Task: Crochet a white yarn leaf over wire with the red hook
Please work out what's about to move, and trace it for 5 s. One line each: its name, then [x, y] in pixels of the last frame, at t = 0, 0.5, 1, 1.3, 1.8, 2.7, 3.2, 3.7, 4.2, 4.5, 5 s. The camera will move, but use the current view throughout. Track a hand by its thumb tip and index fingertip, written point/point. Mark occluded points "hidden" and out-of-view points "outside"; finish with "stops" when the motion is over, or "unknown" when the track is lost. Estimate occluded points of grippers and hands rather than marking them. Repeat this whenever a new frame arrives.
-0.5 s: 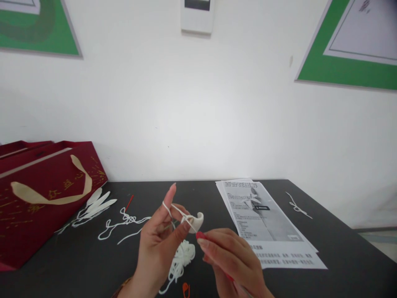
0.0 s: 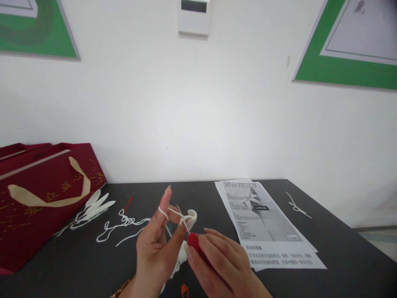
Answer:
red-handled crochet hook: [196, 244] [199, 241] [199, 242] [217, 254] [236, 235] [210, 218] [207, 222] [205, 220] [213, 219] [218, 232] [218, 244]
white crocheted leaf on wire: [190, 219] [195, 226] [190, 218] [187, 224] [181, 260] [195, 223] [196, 242] [192, 234] [193, 228] [192, 224] [184, 245]
small bundle of white yarn: [182, 254] [180, 254] [177, 248] [175, 249] [167, 263] [182, 250] [184, 253] [181, 251] [182, 251] [183, 251] [170, 266]
left hand: [186, 218]/[165, 188] [188, 220]/[175, 185] [186, 220]/[173, 185] [187, 220]/[180, 183] [186, 247]/[195, 197] [189, 226]/[183, 198] [190, 228]/[188, 227] [188, 223]/[187, 209] [190, 223]/[182, 191] [190, 218]/[170, 189] [181, 227]/[185, 188]
right hand: [201, 265]/[188, 253] [203, 261]/[193, 253] [207, 259]/[194, 249] [215, 259]/[202, 247] [234, 234]/[225, 234] [213, 211]/[208, 213] [212, 217]/[206, 215] [210, 215]/[206, 215] [214, 212]/[207, 213] [213, 229]/[207, 221] [210, 243]/[205, 238]

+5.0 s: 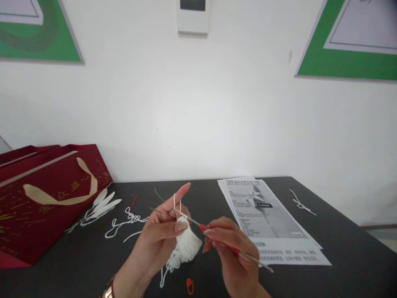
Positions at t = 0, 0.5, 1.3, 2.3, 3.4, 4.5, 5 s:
red-handled crochet hook: [220, 239] [226, 236] [224, 221] [216, 217] [219, 216] [225, 217] [229, 217]
white crocheted leaf on wire: [188, 240] [180, 244] [173, 257] [191, 244] [196, 241] [196, 252] [197, 251]
small bundle of white yarn: [174, 259] [177, 262] [177, 273] [180, 269] [181, 265] [181, 267] [182, 269]
left hand: [185, 223]/[188, 186] [177, 225]/[185, 187] [176, 245]/[193, 201] [193, 230]/[196, 196] [199, 226]/[198, 198] [203, 235]/[203, 205] [202, 236]/[201, 206]
right hand: [213, 239]/[208, 233] [224, 236]/[217, 232] [225, 217]/[220, 219] [216, 211]/[211, 211] [221, 208]/[216, 211] [226, 209]/[222, 215] [230, 210]/[227, 215]

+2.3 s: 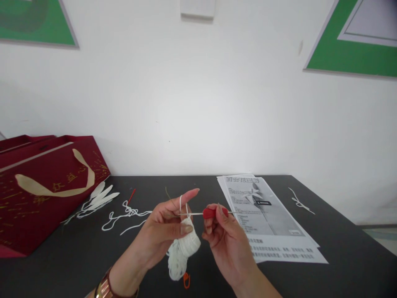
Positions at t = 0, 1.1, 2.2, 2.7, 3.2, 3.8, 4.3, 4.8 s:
red-handled crochet hook: [215, 214] [218, 212] [224, 213] [229, 214] [231, 215] [239, 238] [221, 252] [215, 241]
white crocheted leaf on wire: [188, 240] [193, 237] [193, 248] [194, 247] [193, 247] [190, 239] [191, 228] [191, 222]
small bundle of white yarn: [177, 265] [177, 261] [177, 263] [178, 264] [179, 263] [178, 260] [178, 256] [177, 257]
left hand: [191, 226]/[195, 192] [197, 222]/[197, 193] [201, 231]/[202, 201] [200, 232]/[200, 202] [197, 230]/[196, 198] [193, 225]/[192, 229] [191, 216]/[188, 193] [188, 211]/[181, 186]
right hand: [216, 207]/[210, 206] [221, 205]/[215, 207] [225, 205]/[221, 211] [230, 206]/[226, 212] [233, 205]/[228, 212] [235, 239]/[224, 234] [216, 250]/[205, 239] [214, 246]/[203, 235]

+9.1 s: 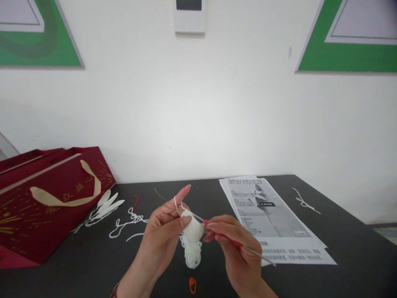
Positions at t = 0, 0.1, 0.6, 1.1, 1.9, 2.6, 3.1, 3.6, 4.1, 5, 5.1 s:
red-handled crochet hook: [223, 235] [222, 230] [229, 230] [233, 237] [238, 239] [235, 233] [232, 234] [234, 238] [221, 226] [216, 215] [216, 216]
white crocheted leaf on wire: [193, 228] [190, 233] [179, 247] [169, 262] [167, 268] [192, 244] [178, 264] [170, 270] [183, 246] [197, 238] [195, 241]
small bundle of white yarn: [192, 253] [194, 254] [184, 265] [181, 268] [179, 271] [182, 267] [183, 274] [180, 272] [180, 270] [187, 269] [187, 271]
left hand: [188, 214]/[188, 188] [187, 217]/[189, 189] [178, 229]/[191, 196] [170, 244]/[194, 210] [171, 254]/[199, 217] [196, 238]/[199, 212] [190, 252]/[199, 214] [180, 262]/[199, 225] [197, 247]/[199, 215] [204, 227]/[205, 207] [207, 228]/[208, 208]
right hand: [215, 234]/[210, 228] [217, 230]/[213, 226] [226, 230]/[221, 226] [231, 239]/[223, 237] [234, 243]/[227, 244] [233, 235]/[227, 233] [232, 237]/[226, 235] [234, 241]/[228, 242] [220, 220]/[215, 224] [217, 208]/[210, 212] [216, 210]/[210, 213]

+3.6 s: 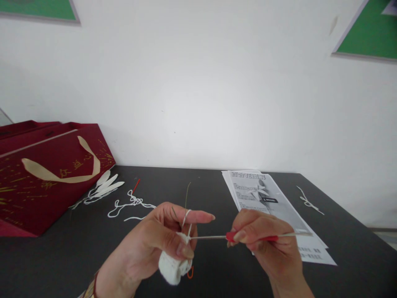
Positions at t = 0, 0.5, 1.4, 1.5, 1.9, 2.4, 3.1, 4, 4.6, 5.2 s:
red-handled crochet hook: [251, 237] [232, 221] [224, 207] [223, 208] [223, 203] [223, 203] [224, 203] [219, 206] [222, 205] [223, 206]
white crocheted leaf on wire: [173, 263] [188, 237] [202, 229] [200, 232] [205, 228] [205, 229] [208, 227] [194, 230] [194, 238] [193, 244]
small bundle of white yarn: [185, 267] [184, 263] [191, 261] [190, 263] [190, 264] [190, 265] [193, 266] [193, 257] [190, 258] [182, 241]
left hand: [185, 256]/[207, 218] [204, 241]/[207, 206] [211, 219]/[212, 198] [214, 221]/[214, 199] [216, 217]/[212, 193] [219, 220]/[206, 188] [226, 233]/[210, 190] [209, 208]/[196, 183] [208, 211]/[200, 181] [207, 214]/[204, 185]
right hand: [250, 240]/[243, 242] [231, 214]/[225, 218] [226, 200]/[217, 203] [224, 202]/[217, 205] [225, 198]/[217, 201] [223, 197]/[217, 198] [225, 198]/[220, 199] [223, 199]/[213, 201] [223, 200]/[217, 201] [226, 199]/[219, 200]

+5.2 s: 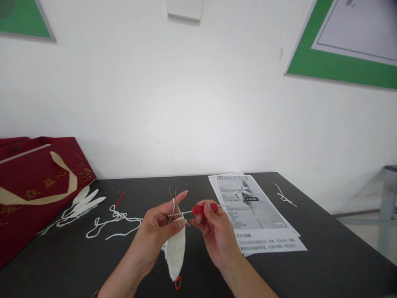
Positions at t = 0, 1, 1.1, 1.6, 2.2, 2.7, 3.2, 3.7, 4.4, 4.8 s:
red-handled crochet hook: [204, 209] [204, 211] [204, 212] [204, 211] [213, 212] [220, 216] [222, 225] [210, 250] [219, 216] [220, 223]
white crocheted leaf on wire: [176, 249] [179, 260] [177, 259] [180, 260] [180, 256] [180, 251] [179, 245] [178, 239] stops
small bundle of white yarn: [166, 248] [168, 258] [167, 258] [168, 258] [169, 258] [166, 231] [163, 230] stops
left hand: [189, 218]/[187, 191] [191, 223]/[186, 191] [190, 223]/[183, 187] [191, 224]/[186, 192] [189, 220]/[185, 190] [186, 220]/[181, 190] [184, 217]/[178, 191] [180, 216]/[172, 190] [181, 212]/[167, 187] [180, 214]/[161, 185]
right hand: [206, 202]/[201, 204] [205, 203]/[201, 208] [204, 203]/[200, 209] [206, 203]/[202, 208] [214, 204]/[210, 212] [222, 209]/[216, 214] [223, 225]/[214, 223] [205, 252]/[199, 239] [218, 209]/[213, 215] [219, 221]/[214, 221]

